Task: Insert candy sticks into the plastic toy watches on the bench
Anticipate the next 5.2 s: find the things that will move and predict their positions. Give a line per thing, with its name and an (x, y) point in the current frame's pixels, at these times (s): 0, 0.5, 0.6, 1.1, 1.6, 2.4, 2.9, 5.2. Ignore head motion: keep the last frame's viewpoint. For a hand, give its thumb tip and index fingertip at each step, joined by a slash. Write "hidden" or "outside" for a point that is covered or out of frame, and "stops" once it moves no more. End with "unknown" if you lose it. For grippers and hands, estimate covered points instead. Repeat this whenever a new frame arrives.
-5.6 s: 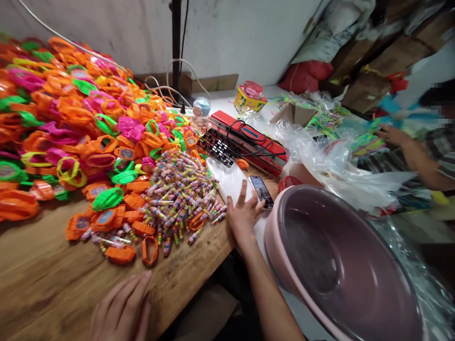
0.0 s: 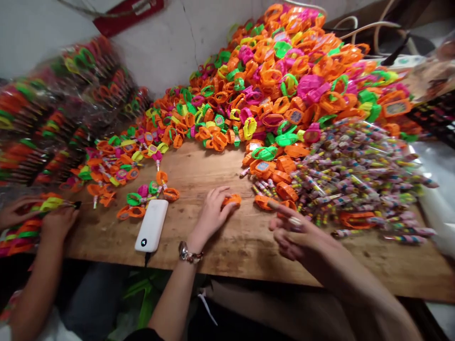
orange toy watch: (232, 201) (241, 206) (242, 206) (243, 219) (240, 227) (214, 192) stops
orange toy watch: hidden hidden hidden hidden hidden (274, 208) (268, 210) (179, 201)
wrapped candy stick: hidden (264, 213) (264, 214) (254, 229) (236, 221) (211, 210) stops
wrapped candy stick: hidden hidden hidden hidden hidden (308, 205) (285, 214) (196, 205)
left hand: (233, 202)/(234, 200) (246, 221)/(253, 215) (246, 220)/(254, 216) (247, 222)/(251, 225) (244, 224)/(247, 227) (274, 214)/(275, 212) (273, 220)/(275, 218) (242, 162)/(238, 149)

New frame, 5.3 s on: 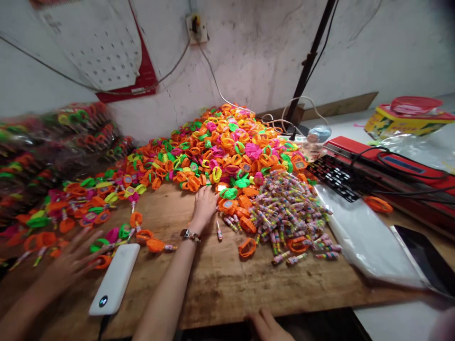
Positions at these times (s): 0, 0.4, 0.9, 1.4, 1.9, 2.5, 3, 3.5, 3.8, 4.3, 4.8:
orange toy watch: hidden hidden (240, 280) hidden hidden (246, 333) (246, 333) (246, 333) hidden hidden hidden
orange toy watch: hidden hidden hidden (226, 240) (227, 255) (228, 282) (241, 295) (234, 279) (226, 291) (212, 300) hidden
wrapped candy stick: hidden hidden hidden (266, 284) (251, 301) outside (261, 299) (245, 276) (236, 287) (223, 305) hidden
left hand: (216, 196)/(211, 187) (212, 187)/(208, 182) (222, 216)/(226, 217) (225, 234)/(227, 233) (229, 246)/(234, 248) (232, 273)/(237, 270) (241, 284)/(248, 281) (233, 268)/(239, 271) (227, 282)/(232, 289) (201, 282)/(207, 285) outside

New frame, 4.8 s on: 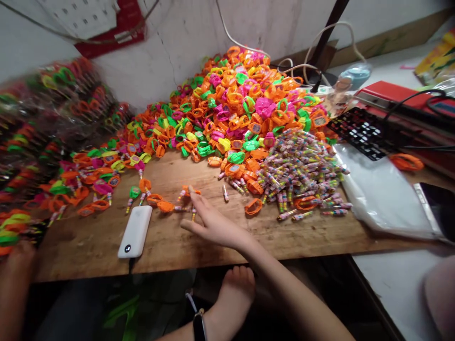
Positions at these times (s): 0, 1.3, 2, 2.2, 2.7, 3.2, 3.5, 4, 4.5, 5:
orange toy watch: hidden (217, 203) (222, 204) (221, 208) (231, 214) (105, 218) stops
wrapped candy stick: hidden (240, 198) (241, 207) (239, 209) (196, 208) (145, 207) (110, 207) stops
left hand: (239, 284)/(247, 280) (221, 204)/(215, 195) (228, 206)/(218, 197) (229, 208)/(218, 201) (239, 212)/(228, 208) (224, 187)/(225, 183) (228, 170)/(228, 166) (237, 173)/(237, 166) (227, 186)/(225, 181) (226, 189)/(227, 180)
right hand: (183, 224)/(184, 194) (242, 194)/(234, 192) (241, 206)/(234, 200) (236, 210)/(234, 204) (241, 219)/(243, 210) (282, 213)/(273, 207) (255, 201)/(248, 196) (245, 191)/(238, 187) (250, 194)/(240, 187) (244, 200)/(237, 198)

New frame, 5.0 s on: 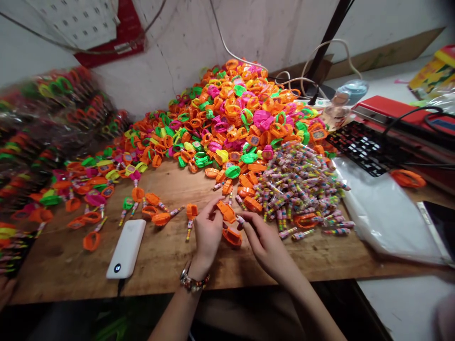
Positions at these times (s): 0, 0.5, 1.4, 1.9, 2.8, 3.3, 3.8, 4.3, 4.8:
orange toy watch: (226, 211) (229, 212) (211, 209) (158, 194) (158, 194) (158, 194) hidden hidden hidden
orange toy watch: hidden hidden hidden (230, 191) (233, 204) (236, 218) (162, 191) (155, 194) (155, 194)
orange toy watch: hidden hidden hidden hidden hidden hidden hidden (216, 184) (222, 199)
wrapped candy stick: (240, 220) (242, 216) (228, 220) (209, 208) (177, 188) (177, 188) hidden hidden hidden
wrapped candy stick: hidden hidden hidden hidden (244, 202) (207, 194) (176, 188) (156, 206) (156, 206)
left hand: (223, 207)/(225, 197) (220, 211)/(224, 200) (201, 207)/(202, 197) (230, 189)/(231, 189) (234, 213)/(238, 214) (232, 215)/(235, 224) (179, 193)/(164, 184) (213, 186)/(214, 182) (234, 201)/(222, 193)
right hand: (243, 222)/(235, 218) (244, 221)/(237, 211) (231, 232)/(238, 212) (239, 203)/(235, 202) (248, 209)/(240, 195) (246, 218)/(244, 218) (234, 215)/(224, 201) (234, 210)/(227, 210) (245, 210)/(243, 202)

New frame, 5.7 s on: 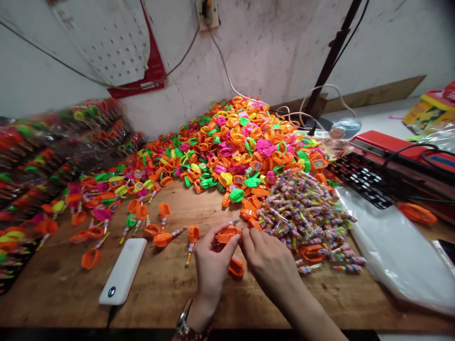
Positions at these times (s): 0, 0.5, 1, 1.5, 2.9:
orange toy watch: (227, 235) (152, 212) (140, 207) stops
orange toy watch: hidden (225, 198) (223, 197) (230, 213) (229, 220)
wrapped candy stick: (215, 223) (178, 220) (146, 217) stops
wrapped candy stick: hidden (230, 222) (236, 218) (243, 212) (242, 229)
left hand: (236, 235)/(230, 225) (167, 214)/(160, 208) (226, 195)/(226, 202) (233, 219)/(240, 218) (231, 226)/(235, 230)
right hand: (254, 238)/(245, 229) (245, 237)/(240, 212) (234, 226)/(227, 223) (244, 216)/(236, 207) (242, 232)/(241, 230)

